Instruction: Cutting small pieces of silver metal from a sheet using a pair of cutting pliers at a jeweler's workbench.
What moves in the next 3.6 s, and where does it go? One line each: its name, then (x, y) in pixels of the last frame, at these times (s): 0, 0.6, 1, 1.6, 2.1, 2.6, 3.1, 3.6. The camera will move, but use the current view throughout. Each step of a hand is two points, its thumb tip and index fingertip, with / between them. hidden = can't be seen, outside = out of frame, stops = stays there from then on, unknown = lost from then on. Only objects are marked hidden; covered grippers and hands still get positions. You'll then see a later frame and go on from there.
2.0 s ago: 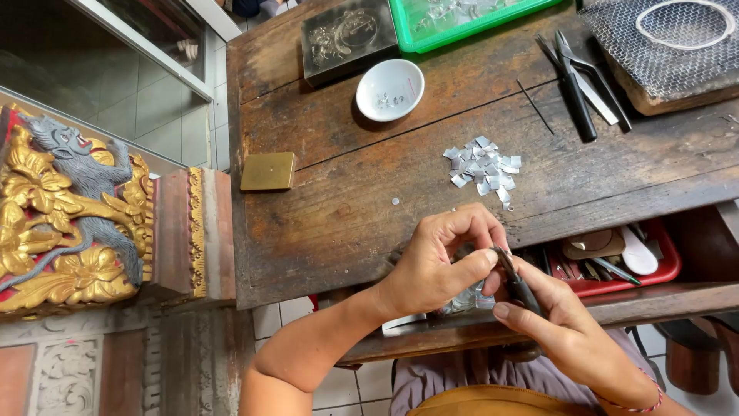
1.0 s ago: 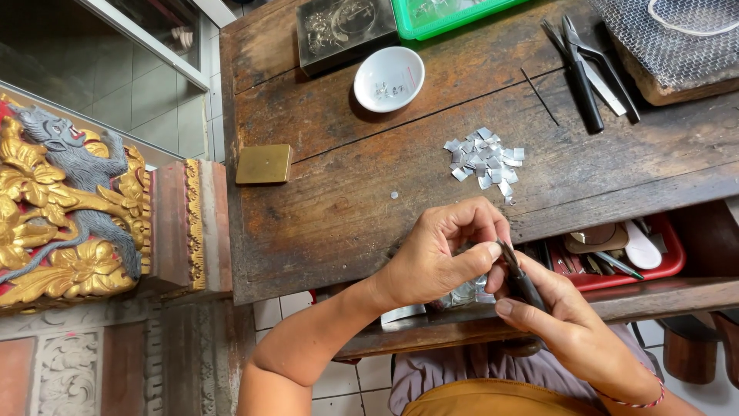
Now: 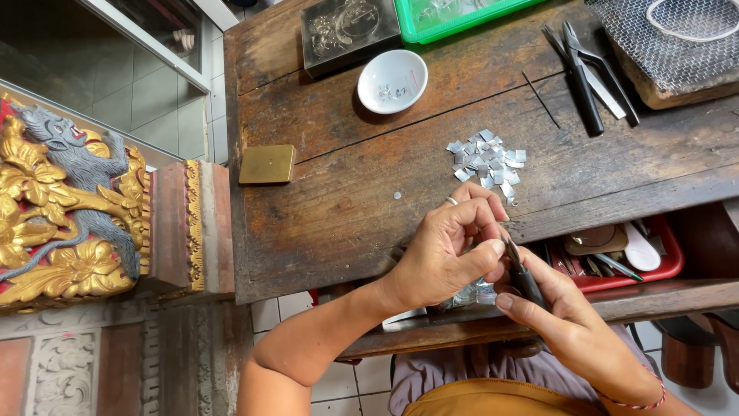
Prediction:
right hand: (504, 302)/(484, 269) (507, 307)/(488, 279) (507, 309)/(486, 279) (509, 303)/(492, 272) (504, 299)/(484, 270) (503, 298)/(488, 281) stops

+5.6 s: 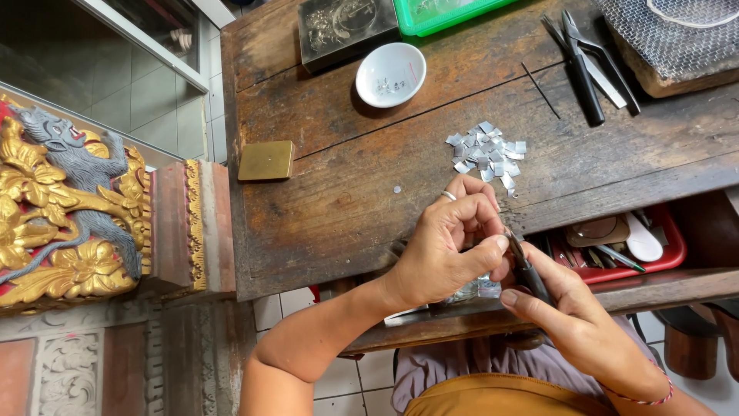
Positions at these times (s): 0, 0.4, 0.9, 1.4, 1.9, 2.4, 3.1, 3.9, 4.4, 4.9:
right hand: (509, 298)/(494, 278) (510, 300)/(493, 276) (511, 303)/(492, 278) (511, 297)/(494, 271) (508, 295)/(488, 255) (509, 294)/(493, 274) (510, 301)/(488, 265) (511, 301)/(496, 285) (508, 304)/(488, 276) (508, 301)/(489, 275)

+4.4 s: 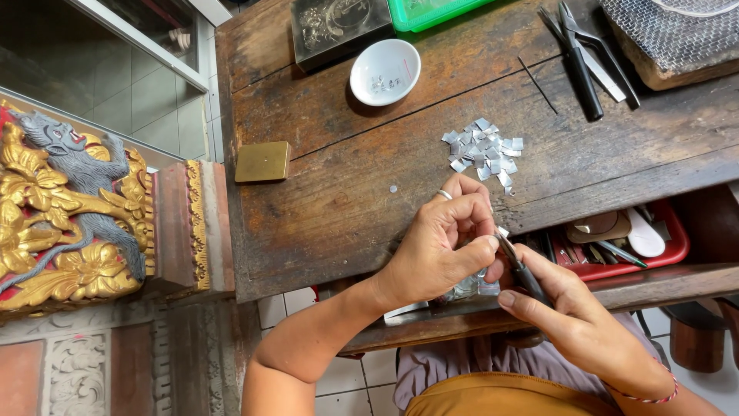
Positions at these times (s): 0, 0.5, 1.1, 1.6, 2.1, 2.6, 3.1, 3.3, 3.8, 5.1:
black-handled cutting pliers: (522, 275) (523, 274) (521, 276) (523, 268) (483, 234) (493, 246) stops
small silver piece trimmed into a disc: (501, 232) (502, 231) (499, 234) (501, 225) (456, 192) (463, 205) (461, 209) (462, 209) (460, 214) (467, 208)
left hand: (492, 246)/(483, 247) (493, 246)/(484, 248) (490, 248)/(483, 249) (492, 241)/(488, 234) (450, 208)/(450, 206) (460, 222)/(452, 222) (461, 223)/(454, 224) (461, 224)/(452, 225) (458, 226)/(448, 227) (464, 220)/(456, 220)
right hand: (505, 301)/(485, 274) (505, 299)/(486, 273) (505, 301)/(486, 282) (504, 292)/(486, 271) (463, 261)/(446, 225) (476, 272)/(456, 236) (479, 275)/(458, 243) (479, 275)/(461, 251) (482, 277)/(465, 263) (483, 276)/(465, 255)

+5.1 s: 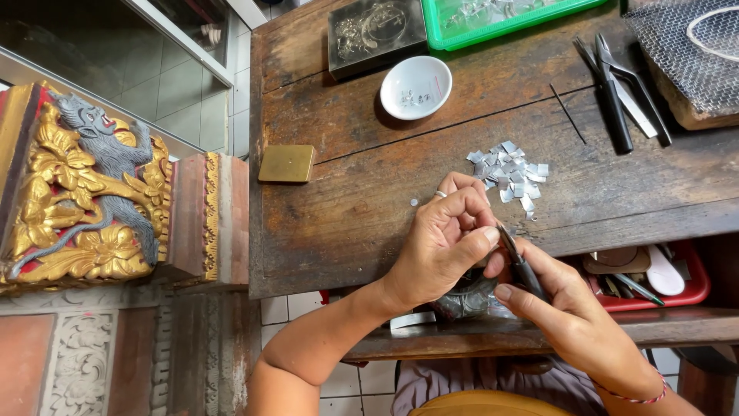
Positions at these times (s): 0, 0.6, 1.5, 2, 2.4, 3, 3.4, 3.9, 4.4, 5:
black-handled cutting pliers: (521, 269) (522, 271) (523, 271) (522, 273) (521, 273) (521, 272) (522, 273) (531, 265) (591, 266) (582, 266)
small silver piece trimmed into a disc: (498, 226) (497, 230) (497, 229) (495, 233) (493, 232) (494, 232) (494, 232) (486, 225) (484, 198) (488, 195)
left hand: (494, 238)/(486, 237) (495, 242)/(486, 239) (495, 243)/(489, 240) (492, 246)/(490, 243) (490, 244)/(486, 243) (492, 245)/(483, 245) (490, 244)/(480, 243) (484, 234)/(473, 232) (474, 214)/(459, 194) (485, 212)/(481, 193)
right hand: (503, 295)/(486, 272) (505, 299)/(486, 275) (505, 294)/(487, 265) (504, 298)/(488, 275) (507, 298)/(491, 283) (503, 295)/(485, 278) (507, 295)/(489, 281) (515, 289)/(501, 270) (557, 260)/(566, 244) (552, 256)/(559, 240)

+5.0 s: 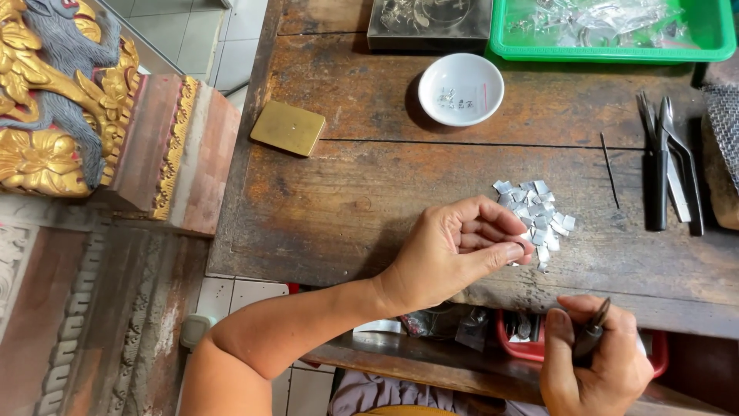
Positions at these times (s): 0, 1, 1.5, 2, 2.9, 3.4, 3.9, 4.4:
black-handled cutting pliers: (589, 334) (604, 349) (580, 350) (581, 352) (577, 349) (637, 372) (612, 356) (620, 355)
small silver piece trimmed into a disc: (523, 239) (548, 296) (542, 303) (542, 302) (541, 299) (531, 271) (473, 242) (420, 216)
left hand: (515, 257)/(516, 235) (532, 306)/(522, 270) (527, 316)/(524, 283) (525, 313)/(523, 280) (531, 311)/(530, 279) (520, 279)/(517, 246) (431, 223)/(442, 214) (392, 206)/(415, 182)
right hand: (558, 312)/(573, 301) (605, 339)/(600, 285) (585, 346)/(573, 290) (581, 347)/(565, 291) (575, 363)/(558, 298) (612, 353)/(629, 327) (586, 340)/(594, 314) (586, 343)/(592, 314)

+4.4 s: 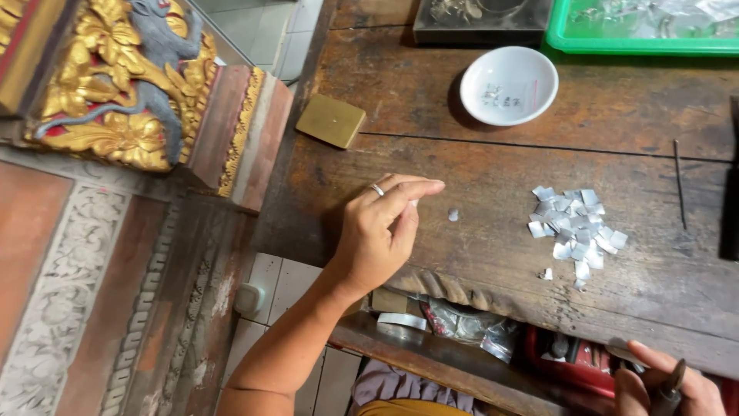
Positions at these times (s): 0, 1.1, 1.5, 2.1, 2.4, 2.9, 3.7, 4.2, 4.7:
black-handled cutting pliers: (666, 395) (656, 412) (653, 409) (642, 398) (651, 408) (650, 405) (649, 401) (645, 402) (642, 404)
small silver square: hidden (534, 227) (535, 233) hidden hidden hidden (518, 243) stops
left hand: (412, 204)/(436, 183) (547, 251)/(521, 240) (537, 250)/(530, 240) (531, 257)/(523, 264) (534, 268)/(532, 272) (519, 245)/(529, 255) (421, 310)/(450, 301) (408, 303)/(415, 283) (412, 318)/(398, 269)
right hand: (627, 375)/(639, 345) (615, 395)/(636, 361) (614, 389)/(635, 358) (608, 376)/(625, 351) (608, 381)/(627, 357) (630, 385)/(640, 356) (606, 380)/(618, 351) (606, 386)/(624, 355) (604, 385)/(621, 358)

